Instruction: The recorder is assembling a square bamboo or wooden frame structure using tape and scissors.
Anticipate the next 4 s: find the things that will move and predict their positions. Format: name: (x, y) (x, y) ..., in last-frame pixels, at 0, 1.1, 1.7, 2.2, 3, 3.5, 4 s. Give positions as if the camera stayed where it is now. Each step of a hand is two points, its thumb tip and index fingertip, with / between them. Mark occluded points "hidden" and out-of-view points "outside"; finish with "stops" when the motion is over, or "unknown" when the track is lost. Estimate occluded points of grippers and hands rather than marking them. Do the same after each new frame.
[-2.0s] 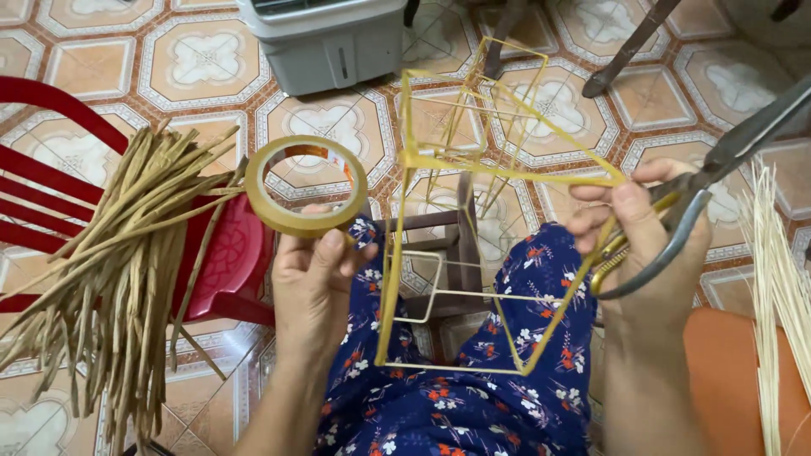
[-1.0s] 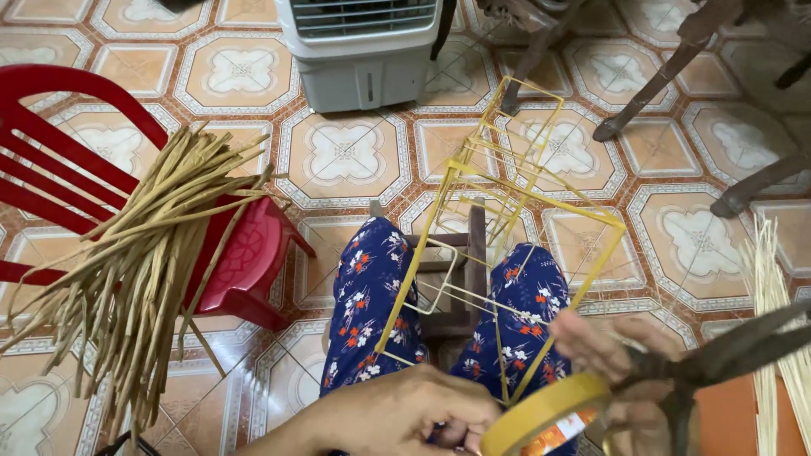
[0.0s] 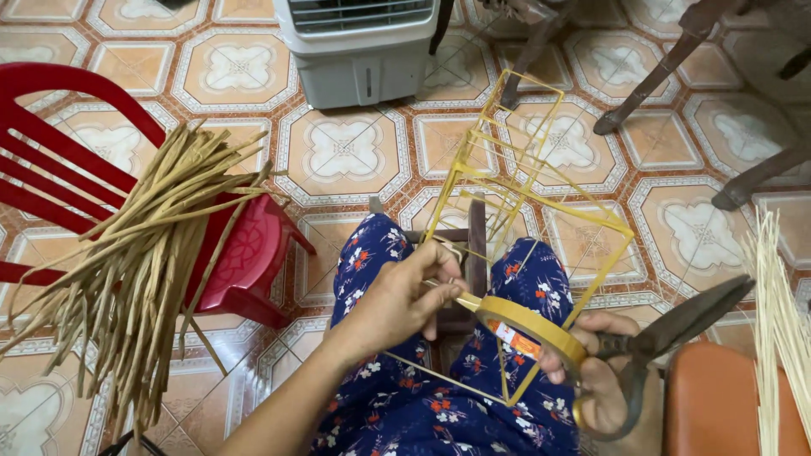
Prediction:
roll of yellow tape: (530, 334) (593, 347) (621, 365) (615, 345) (625, 342) (716, 147) (323, 227)
large metal scissors: (644, 347) (651, 374) (681, 389) (609, 428) (560, 380) (640, 370) (629, 261)
yellow taped box frame: (513, 272) (503, 281) (498, 273) (483, 267) (485, 264) (491, 273) (488, 254)
left hand: (459, 287)/(455, 280) (524, 347)/(556, 315) (597, 348)/(586, 341) (595, 325)/(599, 310) (598, 318)/(606, 313) (643, 242)/(657, 207) (331, 290)/(322, 272)
right hand: (597, 365)/(589, 321) (607, 368)/(626, 336) (626, 379)/(655, 347) (617, 431)/(595, 432) (565, 388)/(523, 389) (594, 349)/(608, 345) (574, 264)/(586, 248)

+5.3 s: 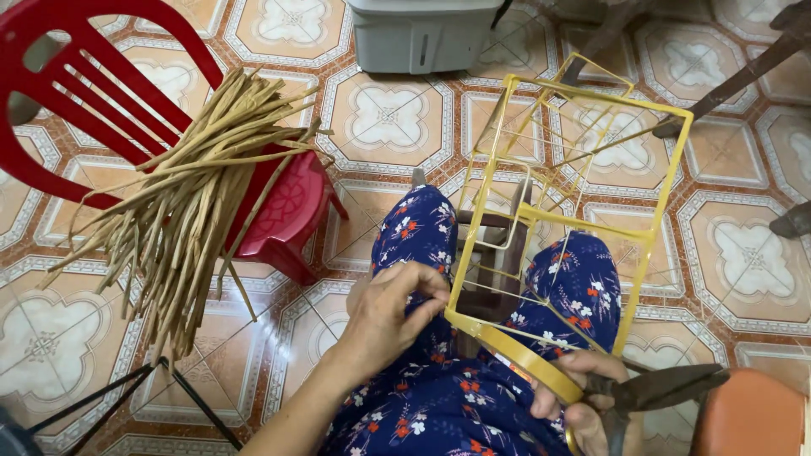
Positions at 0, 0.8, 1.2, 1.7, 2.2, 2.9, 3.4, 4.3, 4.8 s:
roll of yellow tape: (530, 364) (679, 393) (660, 365) (647, 368) (646, 373) (668, 365) (678, 367) outside (520, 82)
large metal scissors: (627, 396) outside (722, 416) (712, 404) (723, 411) outside (594, 418) (618, 373) (611, 417)
yellow taped box frame: (558, 222) (562, 231) (573, 228) (564, 228) (549, 229) (529, 215) (533, 217) (539, 225) (555, 292)
left hand: (442, 302)/(438, 287) (457, 316)/(449, 296) (500, 349)/(527, 333) (568, 362)/(565, 353) (605, 373)/(575, 346) (610, 358)/(635, 352) (620, 361)/(645, 354) (586, 38)/(579, 12) (536, 103)/(529, 95)
right hand: (573, 410)/(570, 355) (699, 436)/(721, 390) (667, 396)/(698, 361) (659, 388)/(687, 356) (664, 394)/(697, 361) (667, 452)/(725, 431) (566, 442)/(561, 411) (595, 351)/(611, 337) (573, 412)/(588, 363)

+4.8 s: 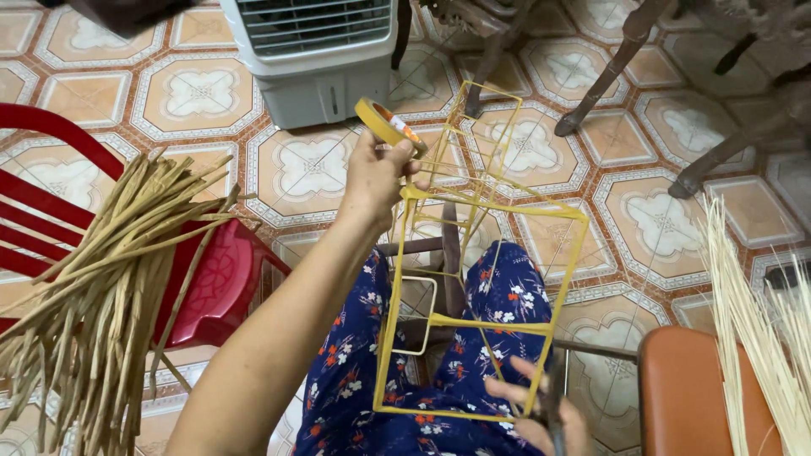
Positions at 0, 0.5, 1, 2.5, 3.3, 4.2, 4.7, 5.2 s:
roll of yellow tape: (390, 128) (407, 162) (373, 224) (394, 282) (514, 247) (500, 249) (469, 256) (445, 260)
large metal scissors: (553, 408) (557, 195) (540, 243) (443, 268) (545, 235) (521, 234) (505, 219) (483, 227)
yellow taped box frame: (471, 304) (476, 317) (470, 188) (397, 247) (405, 249) (404, 250) (389, 262) (461, 237)
left hand: (409, 143)/(402, 136) (419, 210)/(409, 198) (383, 271)/(380, 254) (337, 278)/(325, 268) (356, 279)/(342, 276) (454, 261)/(456, 241) (431, 288)/(416, 287) (407, 237)/(402, 250)
right hand: (519, 413)/(524, 362) (540, 194)/(530, 181) (503, 260)/(524, 215) (414, 287)/(409, 255) (524, 254)/(527, 219) (501, 251)/(499, 223) (481, 246)/(468, 209) (456, 255)/(449, 219)

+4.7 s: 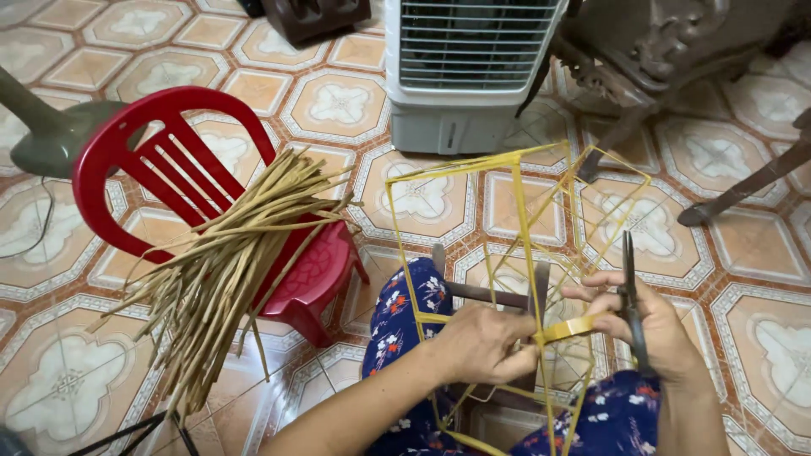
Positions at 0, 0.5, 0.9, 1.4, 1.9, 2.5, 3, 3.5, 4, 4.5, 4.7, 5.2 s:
roll of yellow tape: (577, 329) (553, 327) (512, 305) (777, 417) (702, 389) (648, 388) (679, 395) (684, 384) (678, 382) (626, 383) (638, 368) (531, 349)
large metal scissors: (631, 304) (605, 305) (537, 314) outside (753, 400) (710, 421) (769, 399) (744, 394) (743, 390) (709, 354) (736, 355) (575, 356)
yellow taped box frame: (494, 310) (580, 310) (583, 323) (573, 325) (563, 324) (577, 315) (565, 320) (564, 320) (555, 324) (578, 320) (598, 303) (558, 328)
left hand: (534, 352)/(516, 345) (522, 293)/(510, 303) (475, 298)/(482, 302) (474, 298)/(472, 303) (477, 285)/(468, 268) (522, 289)/(525, 259) (648, 349)/(643, 329) (631, 362)/(652, 353) (641, 368)/(641, 361) (621, 355)/(586, 351) (618, 343)/(583, 341) (492, 328)/(500, 328)
right hand: (594, 324)/(588, 280) (567, 326)/(566, 285) (517, 336)/(530, 292) (771, 431)/(786, 384) (704, 397)/(723, 366) (669, 398)/(684, 387) (713, 392)/(733, 367) (692, 383)/(715, 361) (694, 383)/(708, 361) (657, 366)/(670, 328) (670, 364)/(693, 320) (541, 373)/(561, 332)

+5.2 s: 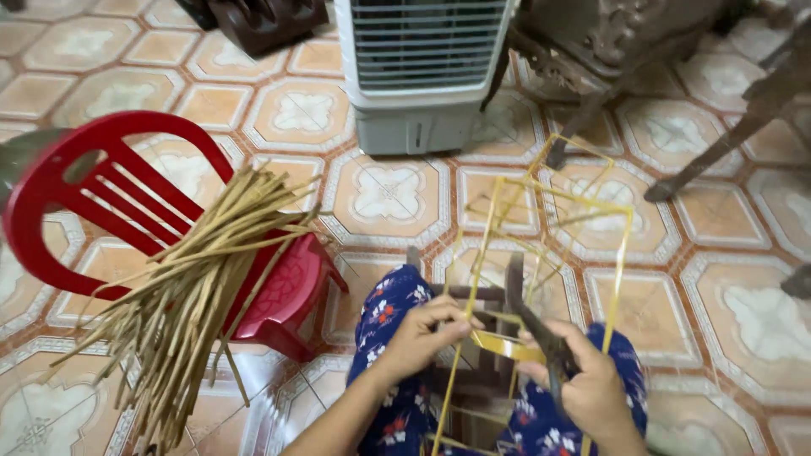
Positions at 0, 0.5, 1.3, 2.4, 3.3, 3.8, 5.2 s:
roll of yellow tape: (509, 347) (723, 431) (605, 360) hidden (634, 367) (637, 362) (610, 194)
large metal scissors: (553, 348) outside (661, 380) hidden (687, 384) (697, 379) (627, 342)
yellow taped box frame: (532, 323) (539, 343) (532, 329) (521, 308) (527, 320) (516, 328) (530, 326)
left hand: (469, 330)/(477, 329) (476, 334)/(470, 343) (488, 325)/(485, 312) (572, 345)/(553, 336) (603, 319)/(624, 302) (590, 344)/(612, 352) (596, 242)/(598, 231)
right hand: (522, 370)/(537, 326) (760, 443)/(781, 405) (615, 369)/(639, 351) unknown

